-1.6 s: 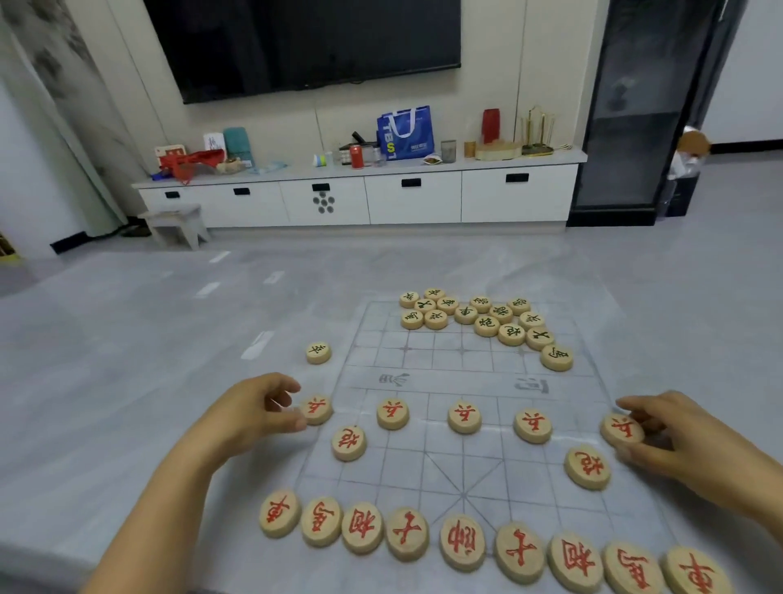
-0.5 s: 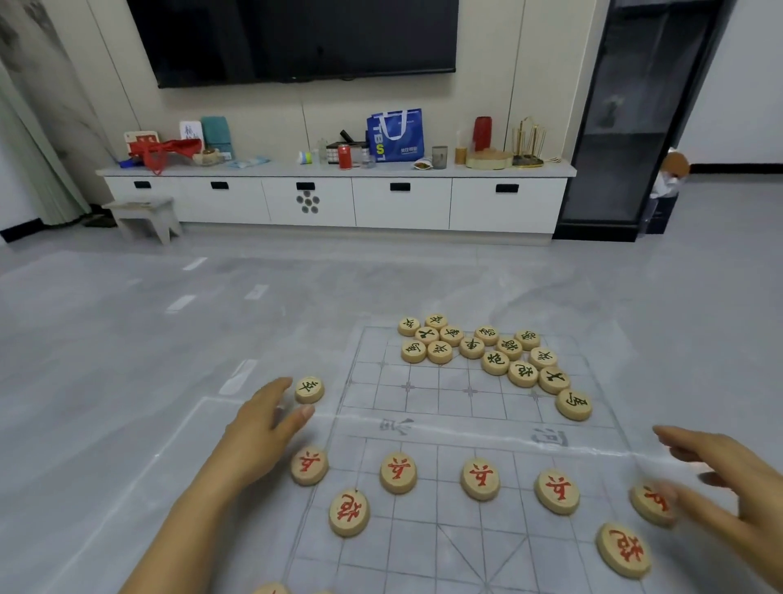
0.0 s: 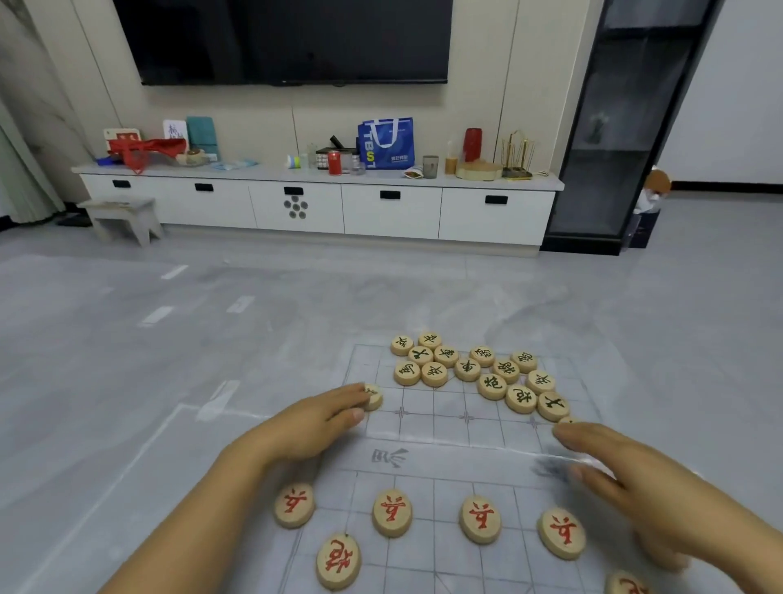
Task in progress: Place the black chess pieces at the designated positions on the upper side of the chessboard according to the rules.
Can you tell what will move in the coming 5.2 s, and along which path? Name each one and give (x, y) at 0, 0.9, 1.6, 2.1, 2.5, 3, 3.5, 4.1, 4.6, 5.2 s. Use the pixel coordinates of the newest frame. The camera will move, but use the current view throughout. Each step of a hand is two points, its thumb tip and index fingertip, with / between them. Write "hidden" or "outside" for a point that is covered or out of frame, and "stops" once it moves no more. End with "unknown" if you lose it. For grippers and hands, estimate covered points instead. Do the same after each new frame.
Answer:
black general chess piece: (507, 370) (507, 370) (501, 367) (471, 349) (489, 353) (460, 352) stops
black advisor chess piece: (421, 356) (421, 356) (421, 356) (421, 356) (421, 356) (421, 356) (421, 356) (421, 356) (397, 400) (386, 384)
black advisor chess piece: (553, 405) (553, 405) (553, 405) (553, 405) (553, 405) (553, 405) (553, 405) (553, 405) (553, 405) (557, 421)
black chariot chess piece: (467, 369) (467, 369) (467, 369) (467, 369) (454, 417) (455, 433) stops
black soldier chess piece: (371, 397) (388, 400) (388, 400) (388, 400) (376, 426) (353, 443) stops
black soldier chess piece: (403, 345) (403, 345) (403, 345) (403, 345) (394, 363) (382, 388) stops
black soldier chess piece: (429, 340) (429, 340) (429, 340) (429, 340) (422, 356) (412, 382) stops
left hand: (363, 406)/(375, 385) (332, 385)/(327, 355) (327, 379)/(327, 357) (399, 349)/(391, 325) (455, 393)/(461, 369) (411, 371)/(408, 354) (402, 379)/(409, 366) (393, 369)/(401, 363) (398, 408)/(412, 386) (394, 387)/(391, 367)
right hand: (559, 451)/(534, 413) (519, 351)/(502, 347) (500, 373)/(490, 351) (461, 348)/(476, 346) (476, 347)/(486, 340) (453, 354)/(464, 341) (453, 351)/(461, 336) (458, 348)/(468, 327) (545, 379)/(539, 373) (530, 418)/(552, 398)

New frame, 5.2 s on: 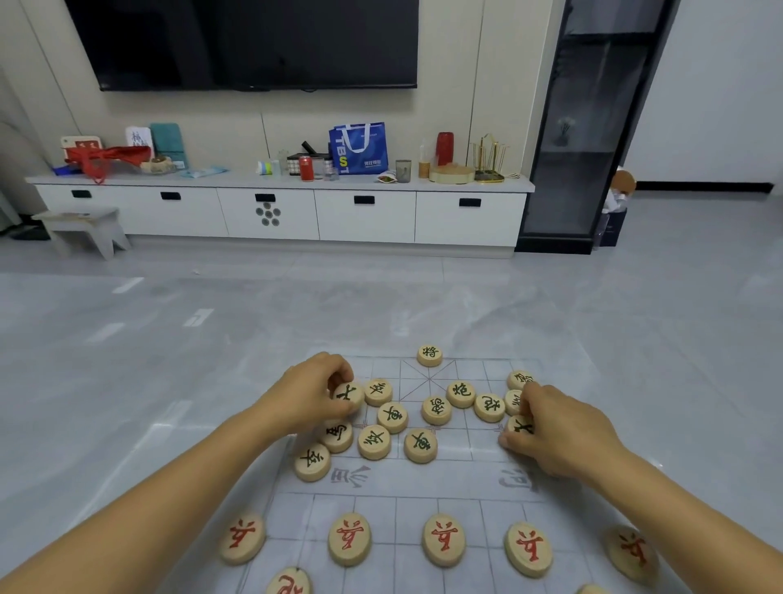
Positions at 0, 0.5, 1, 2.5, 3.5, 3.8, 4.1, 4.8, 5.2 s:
black advisor chess piece: (349, 396) (371, 359) (388, 358) (400, 354) stops
black advisor chess piece: (522, 427) (482, 357) (462, 360) (456, 355) stops
black elephant chess piece: (437, 410) (437, 410) (437, 410) (437, 410) (437, 410) (437, 410) (437, 410) (439, 408) (507, 463)
left hand: (357, 399)/(354, 377) (379, 361)/(372, 332) (389, 368)/(385, 345) (405, 359)/(394, 339) (313, 372)/(316, 364) (310, 447)/(312, 424) (330, 462)/(328, 417) (441, 405)/(431, 387) (502, 461)/(509, 422)
right hand: (497, 424)/(519, 402) (475, 346)/(476, 335) (453, 366)/(460, 366) (448, 358)/(458, 343) (459, 371)/(464, 330) (519, 392)/(510, 367) (571, 465)/(548, 435) (557, 473)/(523, 446) (557, 480)/(524, 443)

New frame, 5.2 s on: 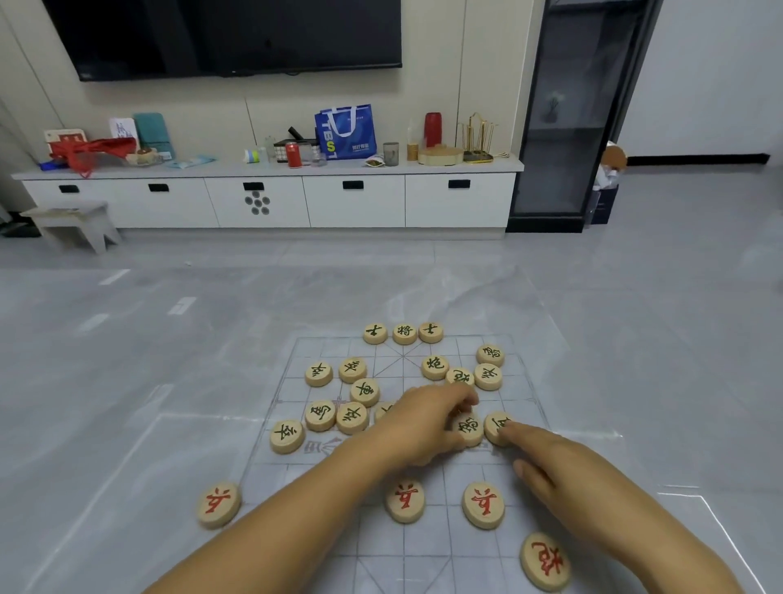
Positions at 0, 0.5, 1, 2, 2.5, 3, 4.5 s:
black elephant chess piece: (467, 430) (466, 430) (466, 430) (512, 420) (532, 439) (541, 437) (473, 337)
black elephant chess piece: (489, 355) (489, 355) (489, 355) (489, 355) (489, 355) (489, 355) (340, 336)
black soldier chess piece: (318, 374) (318, 374) (318, 374) (318, 374) (341, 378) stops
left hand: (464, 429)/(474, 392) (351, 383)/(354, 365) (386, 399)/(388, 377) (290, 382)/(289, 361) (349, 377)/(346, 365) (454, 347)/(454, 332) (345, 342)/(338, 324)
right hand: (509, 442)/(482, 410) (526, 430)/(502, 393) (507, 438)/(481, 405) (492, 415)/(486, 385) (511, 431)/(510, 397) (524, 436)/(523, 399) (462, 343)/(471, 329)

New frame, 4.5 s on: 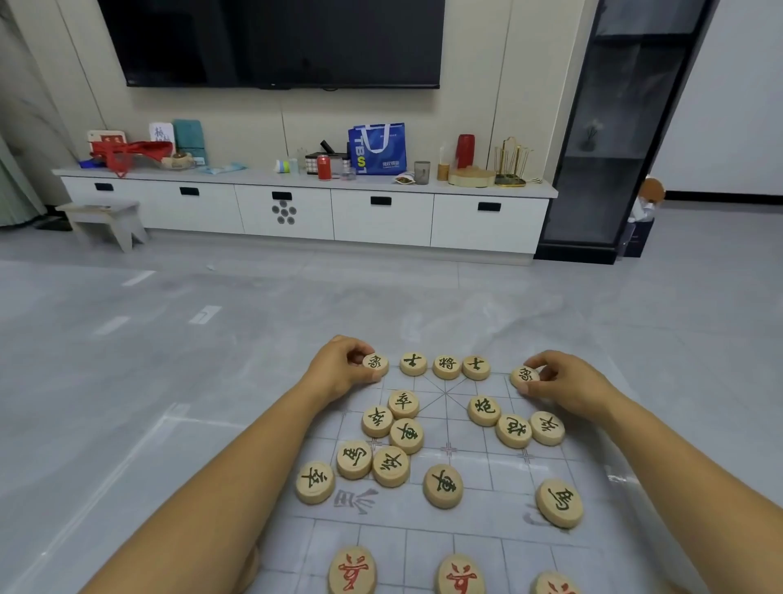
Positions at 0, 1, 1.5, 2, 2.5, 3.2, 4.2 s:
black elephant chess piece: (526, 378) (511, 369) stops
black horse chess piece: (355, 459) (355, 459) (355, 459) (355, 459) (355, 459) (355, 459) (337, 459)
black soldier chess piece: (547, 427) (547, 427) (547, 427) (547, 427) (550, 440) (557, 464) (559, 465)
left hand: (380, 372)/(372, 350) (384, 366)/(378, 345) (384, 367)/(376, 343) (361, 331)/(357, 336) (278, 443)/(287, 426) (304, 500)/(314, 452) (348, 470)/(343, 436)
right hand: (513, 384)/(521, 368) (499, 375)/(505, 354) (496, 379)/(504, 354) (522, 363)/(519, 350) (560, 440)/(531, 416) (558, 464)/(546, 435) (433, 495)/(430, 446)

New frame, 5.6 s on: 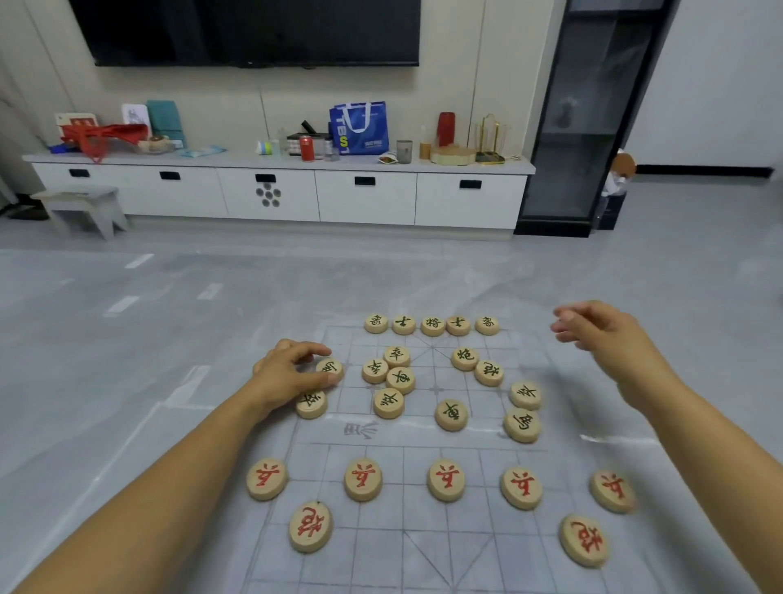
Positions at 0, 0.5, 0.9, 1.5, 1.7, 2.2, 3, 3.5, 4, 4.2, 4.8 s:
black horse chess piece: (329, 370) (329, 370) (335, 340) (350, 322) stops
black horse chess piece: (522, 425) (513, 422) (541, 336) (515, 328) stops
left hand: (342, 376)/(335, 356) (340, 378)/(332, 362) (347, 343)/(333, 332) (361, 325)/(347, 308) (354, 330)/(350, 312) (362, 324)/(342, 313) (351, 334)/(352, 305) (351, 331)/(349, 317) (354, 330)/(351, 316) (352, 331)/(348, 315) (326, 342)/(327, 325)
right hand: (559, 314)/(551, 311) (493, 419)/(515, 404) (530, 336)/(530, 324) (511, 338)/(515, 315) (507, 335)/(517, 315) (506, 328)/(517, 315) (505, 329)/(515, 315) (506, 329)/(517, 317) (507, 328)/(517, 314) (505, 328)/(518, 312) (532, 309)/(528, 307)

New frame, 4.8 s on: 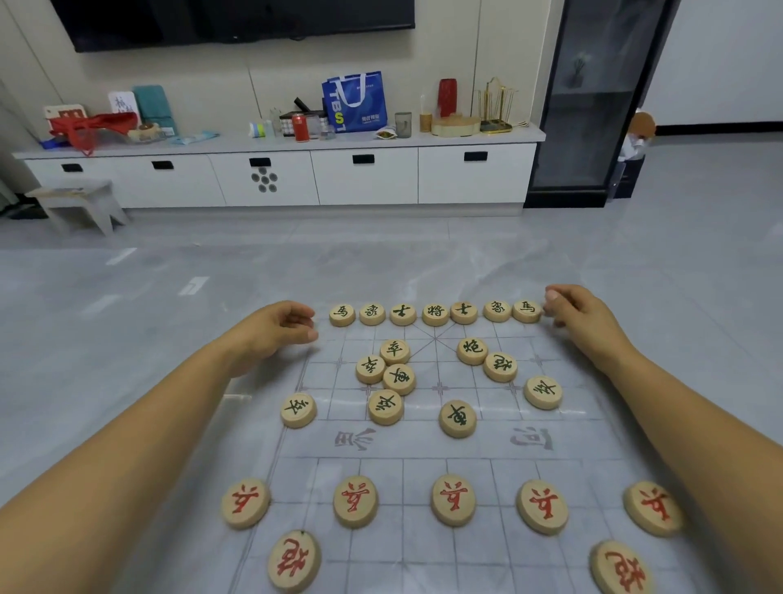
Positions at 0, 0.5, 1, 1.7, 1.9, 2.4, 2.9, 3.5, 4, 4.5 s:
black chariot chess piece: (399, 378) (399, 378) (399, 378) (399, 378) (399, 378) (399, 378) (399, 378) (398, 375) (321, 327) (292, 343)
black chariot chess piece: (458, 418) (458, 418) (458, 418) (458, 418) (458, 418) (455, 415) (478, 409) (480, 401) (574, 335) (573, 339)
black soldier chess piece: (369, 369) (369, 369) (369, 369) (369, 369) (369, 369) (369, 369) (365, 366) (357, 367) stops
left hand: (316, 337)/(318, 318) (299, 417)/(298, 387) (304, 434)/(298, 387) (300, 427)/(314, 388) (300, 424)/(313, 390) (333, 375)/(327, 357) (369, 373)/(361, 346) (379, 373)/(416, 359) (329, 337)/(323, 322) (295, 362)/(287, 336)
right hand: (548, 290)/(543, 288) (571, 353)/(556, 347) (501, 396)/(516, 341) (564, 418)/(538, 366) (563, 416)/(537, 367) (430, 426)/(447, 382) (452, 415)/(475, 375) (466, 396)/(476, 372) (562, 342)/(568, 316) (551, 346)/(575, 333)

